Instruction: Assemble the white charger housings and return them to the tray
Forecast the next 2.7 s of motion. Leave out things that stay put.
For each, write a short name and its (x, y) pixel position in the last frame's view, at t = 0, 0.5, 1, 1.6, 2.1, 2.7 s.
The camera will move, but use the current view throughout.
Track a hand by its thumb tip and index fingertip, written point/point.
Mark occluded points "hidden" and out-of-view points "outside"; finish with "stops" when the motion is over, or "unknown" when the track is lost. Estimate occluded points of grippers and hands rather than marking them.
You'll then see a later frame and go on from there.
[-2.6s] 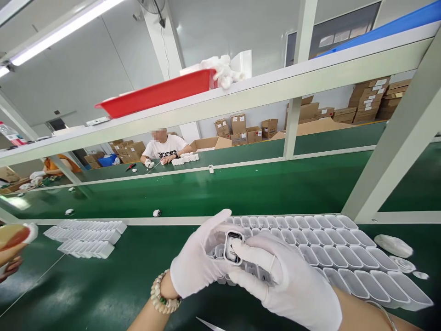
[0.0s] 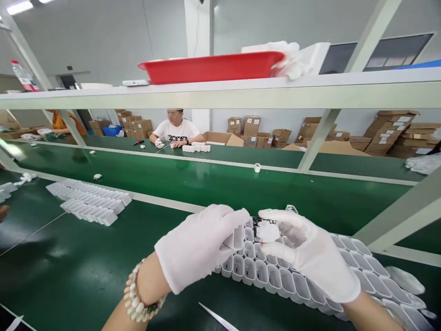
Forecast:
white charger housing: (236, 237) (248, 241) (247, 242) (247, 242) (245, 236) (248, 236)
white-padded charger circuit module: (266, 231) (270, 242) (266, 242) (265, 242) (263, 234) (262, 234)
left hand: (227, 242)/(245, 224) (228, 241)/(258, 222) (232, 239)/(257, 221) (231, 244)/(260, 223) (224, 243)/(248, 216) (238, 241)/(255, 217)
right hand: (256, 246)/(256, 221) (255, 257)/(253, 255) (254, 256)/(247, 251) (255, 258)/(238, 233) (254, 261)/(250, 245) (248, 263)/(241, 250)

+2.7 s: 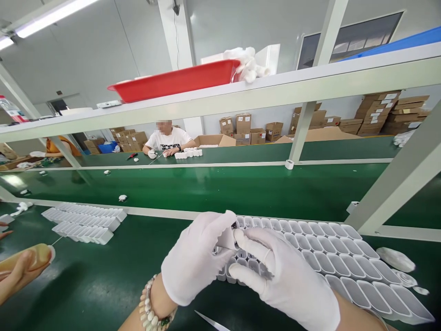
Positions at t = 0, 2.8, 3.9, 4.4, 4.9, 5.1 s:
white charger housing: (227, 238) (439, 223) stops
white charger housing: hidden hidden hidden (216, 221) (211, 211) (208, 207)
white-padded charger circuit module: (236, 234) outside stops
white-padded charger circuit module: (123, 198) (123, 198) (123, 198) (123, 198) (158, 213) (149, 220)
right hand: (234, 264)/(228, 252) (246, 329)/(229, 326) unknown

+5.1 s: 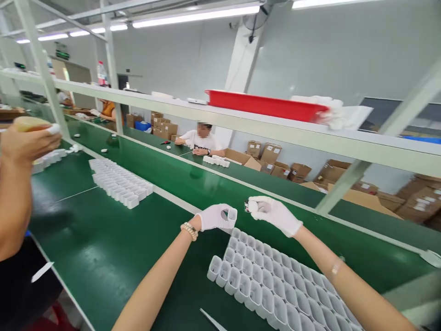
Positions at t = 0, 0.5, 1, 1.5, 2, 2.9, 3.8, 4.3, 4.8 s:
white charger housing: (231, 216) (281, 269) (277, 267) (277, 270) (277, 267) (280, 269) (281, 275) (284, 277) (283, 278)
white-padded charger circuit module: (252, 207) (390, 290) (377, 284) (352, 284) (347, 277) hidden (315, 283) (317, 284) (317, 286)
left hand: (235, 229)/(237, 220) (275, 271)/(293, 267) (269, 266)/(288, 265) (274, 274)/(290, 272) (284, 279)/(296, 269) (290, 281)/(298, 266) (280, 279)/(286, 284) (283, 279)/(289, 287) (288, 291)/(296, 284)
right hand: (247, 211)/(247, 203) (323, 296)/(320, 269) (315, 295)/(310, 267) (310, 298)/(297, 276) (315, 291)/(315, 274) unknown

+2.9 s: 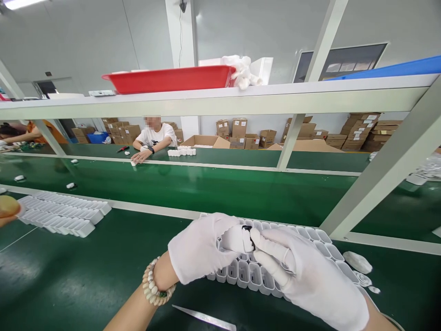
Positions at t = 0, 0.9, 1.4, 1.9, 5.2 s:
white charger housing: (234, 239) (235, 244) (237, 245) (237, 246) (298, 210)
white-padded charger circuit module: hidden (247, 244) (248, 245) (248, 246) (300, 208)
left hand: (238, 248)/(244, 232) (232, 249)/(235, 253) (233, 249)/(236, 254) (239, 257)/(245, 248) unknown

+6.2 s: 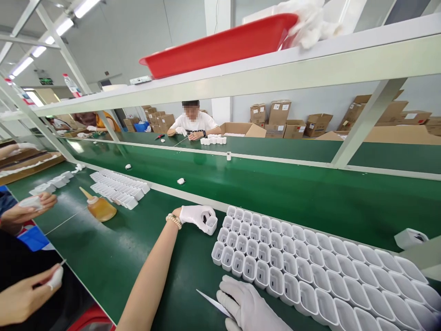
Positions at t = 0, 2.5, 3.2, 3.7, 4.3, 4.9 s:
white charger housing: hidden (199, 205) (248, 241) (254, 241) (261, 247) (273, 264)
white-padded charger circuit module: (181, 180) hidden (273, 257) (283, 257) (278, 253) (272, 261)

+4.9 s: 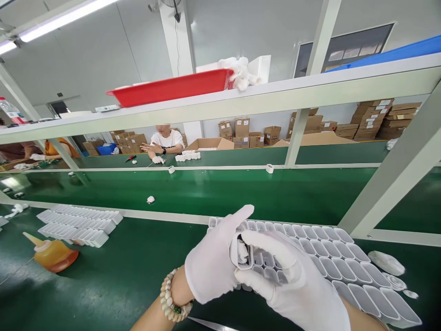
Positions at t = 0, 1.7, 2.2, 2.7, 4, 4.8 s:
white charger housing: (242, 252) (226, 223) stops
white charger housing: hidden (202, 226) (176, 212) (186, 209) (231, 243) (232, 243)
white-padded charger circuit module: (243, 251) hidden (254, 218) stops
white-padded charger circuit module: (151, 200) (151, 200) hidden hidden (251, 244) (250, 243)
left hand: (254, 272)/(249, 210) (208, 223)/(205, 222) (177, 217)/(175, 219) (187, 219)/(188, 211) (222, 238)/(250, 213) (222, 239)/(249, 215)
right hand: (244, 265)/(236, 241) (233, 205)/(233, 197) (183, 207)/(185, 202) unknown

